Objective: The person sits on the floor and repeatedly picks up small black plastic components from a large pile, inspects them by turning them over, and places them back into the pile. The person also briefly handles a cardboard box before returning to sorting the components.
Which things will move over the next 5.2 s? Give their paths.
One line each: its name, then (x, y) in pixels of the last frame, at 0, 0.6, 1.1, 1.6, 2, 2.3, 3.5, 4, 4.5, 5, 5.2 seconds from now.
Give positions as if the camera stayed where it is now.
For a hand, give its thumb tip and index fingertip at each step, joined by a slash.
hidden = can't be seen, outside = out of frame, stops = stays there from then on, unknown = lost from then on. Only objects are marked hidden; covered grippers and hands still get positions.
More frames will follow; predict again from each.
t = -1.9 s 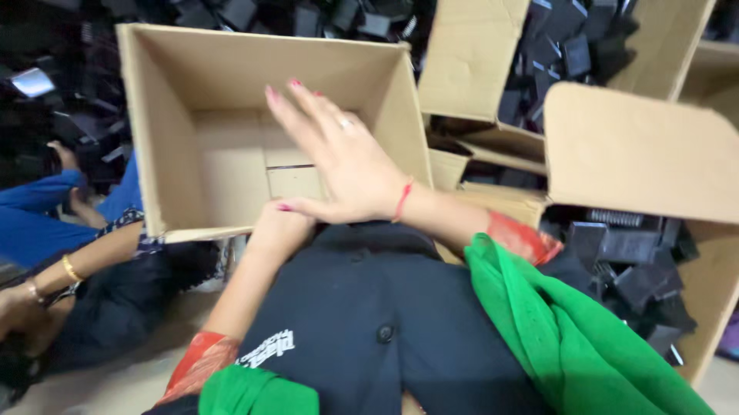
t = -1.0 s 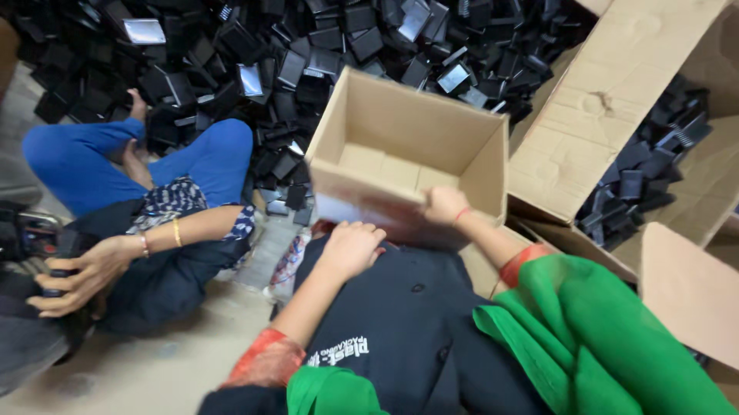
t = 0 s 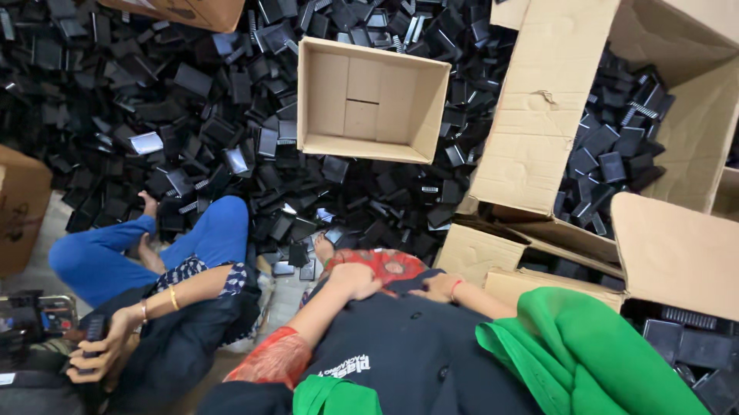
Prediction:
left hand: (387, 281)/(369, 283) (368, 326)/(366, 321) (400, 351)/(394, 334) (372, 294)/(368, 281) (319, 254)/(315, 245) (322, 264)/(321, 258) (362, 282)/(353, 271) (360, 332)/(351, 314) (357, 217)/(342, 202) (356, 207)/(342, 194) (351, 208)/(345, 204)
right hand: (407, 295)/(420, 287) (423, 321)/(425, 312) (402, 346)/(398, 312) (389, 363)/(378, 330) (371, 350)/(372, 349) (362, 311)/(355, 303) unknown

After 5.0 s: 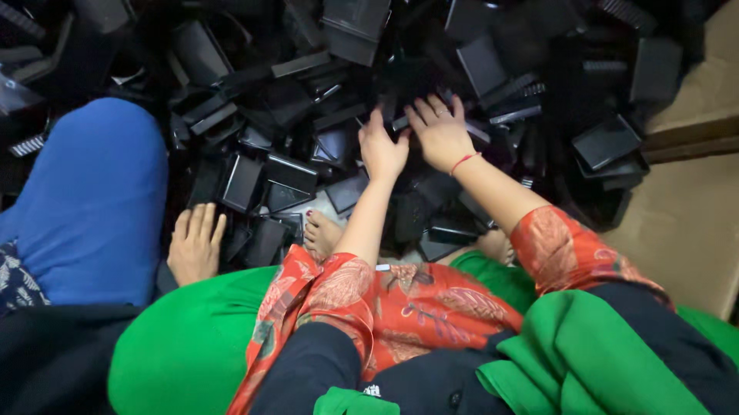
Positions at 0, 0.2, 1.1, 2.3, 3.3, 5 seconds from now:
stack of black plastic cases: (418, 118) (400, 120) (411, 93) (422, 77) (412, 75) hidden
left hand: (408, 123)/(378, 92) (396, 133)/(383, 125) (421, 80)/(369, 23) (431, 119)/(372, 2) (414, 110)/(357, 3) (348, 275)/(333, 282)
right hand: (416, 128)/(406, 98) (425, 128)/(419, 120) (434, 94)/(448, 16) (468, 111)/(446, 30) (458, 120)/(428, 39) (385, 287)/(376, 258)

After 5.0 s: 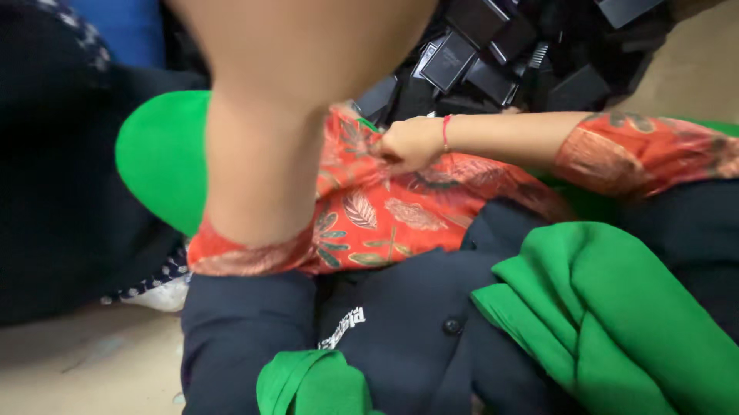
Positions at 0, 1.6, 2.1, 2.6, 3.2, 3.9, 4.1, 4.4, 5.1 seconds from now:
black plastic case: hidden (383, 105) (419, 47) (424, 4) outside outside outside outside hidden
left hand: (357, 9)/(342, 30) (390, 125)/(369, 85) (438, 52)/(406, 21) outside outside outside outside unknown

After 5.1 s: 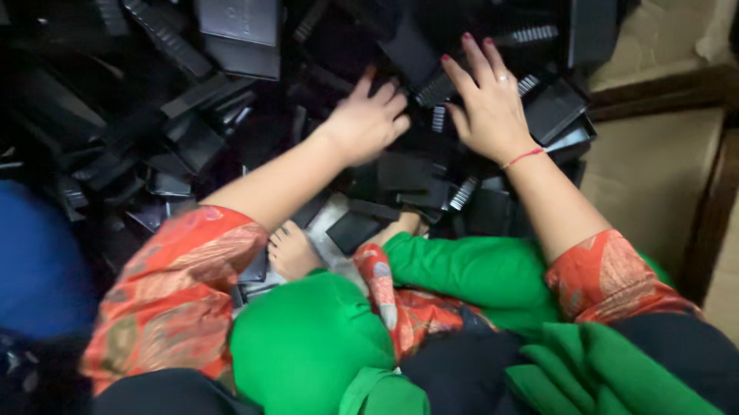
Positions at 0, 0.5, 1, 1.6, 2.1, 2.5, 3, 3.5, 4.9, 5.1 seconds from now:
stack of black ribbed plastic cases: hidden hidden (448, 33) (545, 27) (538, 46) (565, 57) (517, 69) hidden hidden hidden
black plastic case: hidden hidden hidden hidden hidden hidden hidden hidden (491, 86) (491, 103)
left hand: (386, 132)/(393, 112) (346, 103)/(354, 78) (389, 73)/(374, 54) (506, 19)/outside (523, 88)/outside (531, 87)/outside (512, 87)/outside unknown
right hand: (453, 109)/(448, 59) (452, 109)/(451, 89) (481, 19)/(466, 7) (631, 58)/(573, 21) (553, 109)/(592, 18) (586, 99)/(626, 12) (502, 128)/(553, 35) (566, 69)/(629, 13) (544, 57)/(519, 22) (515, 80)/(507, 20)

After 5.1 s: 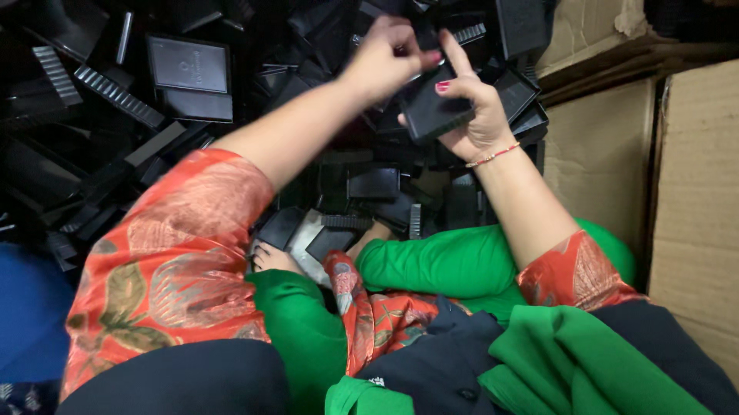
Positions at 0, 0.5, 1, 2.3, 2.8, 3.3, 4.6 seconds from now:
black plastic case: (436, 106) (466, 71) (488, 69) (471, 43) (453, 37) hidden hidden
black plastic case: hidden (400, 12) (460, 52) (449, 45) (429, 37) hidden hidden
left hand: (428, 57)/(408, 55) (419, 13)/outside (457, 33)/(440, 5) (450, 41)/outside unknown
right hand: (449, 82)/(440, 24) (481, 55)/(476, 33) (486, 53)/(479, 7) (482, 66)/(486, 5) (447, 84)/(461, 35) (483, 56)/(497, 19) (559, 37)/(507, 33)

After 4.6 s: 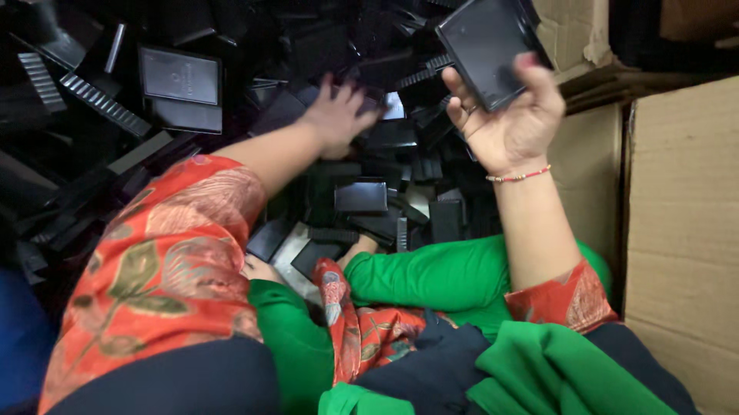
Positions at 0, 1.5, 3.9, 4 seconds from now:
left hand: (351, 143)/(385, 101) (439, 74)/outside unknown
right hand: (540, 58)/(492, 53) (491, 99)/(498, 34) (465, 84)/(463, 66) (456, 87)/(455, 67)

